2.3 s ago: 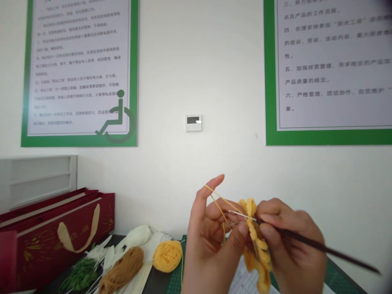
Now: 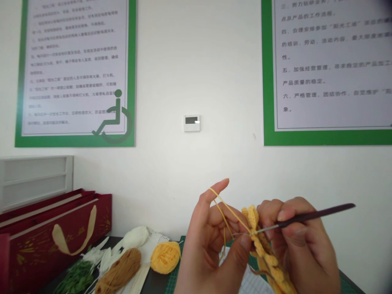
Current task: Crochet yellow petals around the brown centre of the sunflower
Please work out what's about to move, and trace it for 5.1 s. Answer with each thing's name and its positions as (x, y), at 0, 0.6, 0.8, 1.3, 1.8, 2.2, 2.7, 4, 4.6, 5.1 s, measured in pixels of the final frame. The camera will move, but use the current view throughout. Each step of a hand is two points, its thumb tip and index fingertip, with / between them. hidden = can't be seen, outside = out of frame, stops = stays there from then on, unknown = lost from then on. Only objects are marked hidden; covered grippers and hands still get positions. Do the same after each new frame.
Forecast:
dark-handled crochet hook: (297, 219) (315, 246) (312, 233) (314, 221) (318, 227) (306, 214) (322, 225) (293, 270) (262, 244) (315, 219)
yellow and brown crocheted sunflower: (262, 252) (268, 259) (266, 262) (255, 242) (252, 230) (250, 231) (252, 233) (252, 236) (256, 225) (252, 240)
left hand: (253, 231)/(226, 182) (265, 239)/(225, 179) (259, 234)/(224, 180) (247, 222)/(224, 188) (244, 210)/(217, 181) (246, 217)/(218, 181) (248, 218)/(222, 182) (253, 222)/(220, 183) (253, 221)/(218, 185) (246, 213)/(207, 180)
right hand: (292, 218)/(284, 223) (290, 243)/(290, 242) (288, 230)/(293, 232) (275, 217)/(269, 215) (278, 219)/(276, 216) (289, 213)/(283, 213) (296, 222)/(292, 219) (271, 259)/(268, 248) (256, 241)/(259, 235) (291, 214)/(284, 218)

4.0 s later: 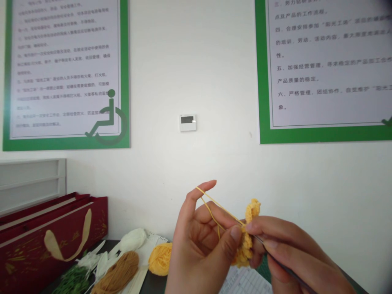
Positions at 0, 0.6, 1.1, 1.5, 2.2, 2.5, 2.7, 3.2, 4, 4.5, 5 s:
dark-handled crochet hook: (288, 270) (257, 243) (309, 217) (299, 213) (281, 215) (298, 243) (271, 247) (324, 233) hidden hidden (298, 222)
yellow and brown crocheted sunflower: (246, 237) (251, 225) (247, 241) (245, 241) (244, 243) (248, 242) (260, 247) (254, 252) (251, 255) (254, 254) (254, 257)
left hand: (246, 222)/(215, 183) (247, 221)/(213, 185) (240, 213)/(202, 180) (238, 216)/(200, 180) (237, 218)/(200, 181) (244, 220)/(206, 181) (259, 233)/(226, 188) (250, 233)/(225, 185) (245, 237)/(229, 192) (247, 233)/(227, 187) (248, 236)/(231, 192)
right hand: (266, 258)/(262, 248) (251, 241)/(254, 235) (285, 213)/(278, 217) (284, 208)/(275, 219) (266, 208)/(266, 227) (260, 236)/(266, 234) (265, 243)/(267, 249) (305, 230)/(296, 232) unknown

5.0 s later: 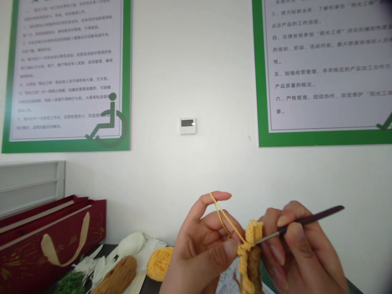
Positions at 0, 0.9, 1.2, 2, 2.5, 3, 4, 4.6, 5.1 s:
dark-handled crochet hook: (294, 226) (257, 236) (283, 227) (305, 236) (303, 224) (312, 235) (305, 252) (296, 222) (296, 256)
yellow and brown crocheted sunflower: (251, 260) (248, 243) (250, 248) (256, 253) (255, 252) (248, 250) (252, 256) (243, 235) (238, 222)
left hand: (245, 239)/(229, 196) (247, 231)/(218, 187) (246, 233)/(217, 184) (251, 237)/(221, 186) (246, 235)/(224, 190) (241, 228)/(222, 192) (234, 221)/(218, 191) (232, 220)/(232, 207) (237, 219)/(224, 196)
right hand: (286, 213)/(278, 229) (254, 240)/(258, 248) (266, 227)/(263, 227) (278, 238)/(274, 237) (295, 231)/(283, 227) (292, 239)/(283, 235) (276, 241)/(274, 235) (260, 214)/(256, 211) (259, 227)/(256, 226)

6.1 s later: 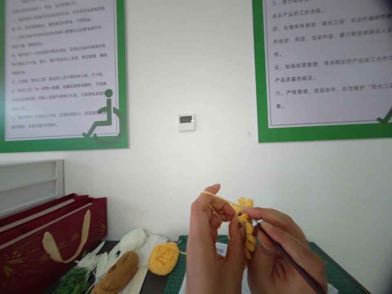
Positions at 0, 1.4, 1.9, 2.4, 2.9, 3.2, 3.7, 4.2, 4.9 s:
dark-handled crochet hook: (285, 256) (286, 215) (304, 226) (306, 227) (305, 225) (306, 225) (307, 260) (276, 261) (249, 249)
yellow and brown crocheted sunflower: (246, 229) (248, 245) (247, 247) (248, 247) (247, 247) (247, 247) (243, 244) (242, 244) (238, 248)
left hand: (231, 213)/(220, 191) (244, 234)/(209, 181) (242, 245)/(212, 184) (244, 243)/(214, 185) (243, 242)/(212, 186) (243, 242)/(213, 187) (244, 238)/(211, 187) (245, 236)/(212, 189) (234, 226)/(212, 191)
right hand: (257, 229)/(259, 228) (281, 222)/(273, 221) (290, 235)/(284, 233) (284, 230)/(283, 230) (293, 240)/(281, 233) (290, 239)/(280, 235) (273, 258)/(264, 251) (264, 259)/(265, 254) (252, 250)/(247, 263)

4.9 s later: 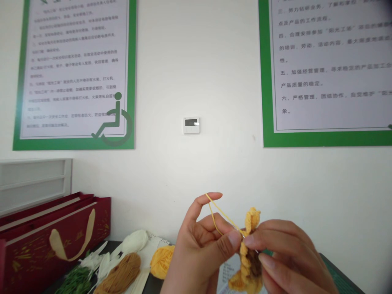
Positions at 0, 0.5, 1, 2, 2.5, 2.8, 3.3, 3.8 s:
dark-handled crochet hook: (260, 255) (259, 244) (313, 227) (316, 246) (294, 225) (297, 259) (304, 228) hidden
yellow and brown crocheted sunflower: (249, 253) (250, 235) (253, 254) (256, 256) (256, 259) (255, 258) (260, 261) (265, 262)
left hand: (245, 230)/(220, 195) (252, 229)/(213, 188) (246, 225)/(201, 183) (252, 235)/(219, 190) (253, 236)/(220, 190) (255, 233)/(222, 192) (254, 246)/(236, 201) (265, 247)/(237, 197)
right hand: (263, 256)/(260, 269) (254, 247)/(258, 256) (288, 224)/(282, 231) (286, 244)/(284, 241) (287, 224)/(278, 232) (264, 240)/(268, 239) (303, 223)/(292, 232) unknown

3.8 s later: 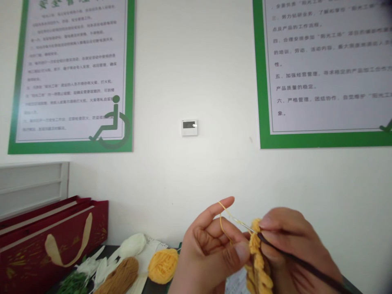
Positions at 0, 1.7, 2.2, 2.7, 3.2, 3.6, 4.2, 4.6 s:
dark-handled crochet hook: hidden hidden (281, 254) (279, 237) (278, 224) (307, 247) (254, 234) (292, 225)
yellow and brown crocheted sunflower: (258, 261) (245, 256) (242, 248) (243, 253) (240, 252) (252, 251) (247, 249) (253, 260)
left hand: (258, 246)/(232, 199) (242, 230)/(225, 208) (240, 231)/(221, 201) (240, 224)/(216, 193) (240, 226)/(222, 200) (249, 236)/(236, 204) (254, 234)/(236, 203) (249, 246)/(244, 222)

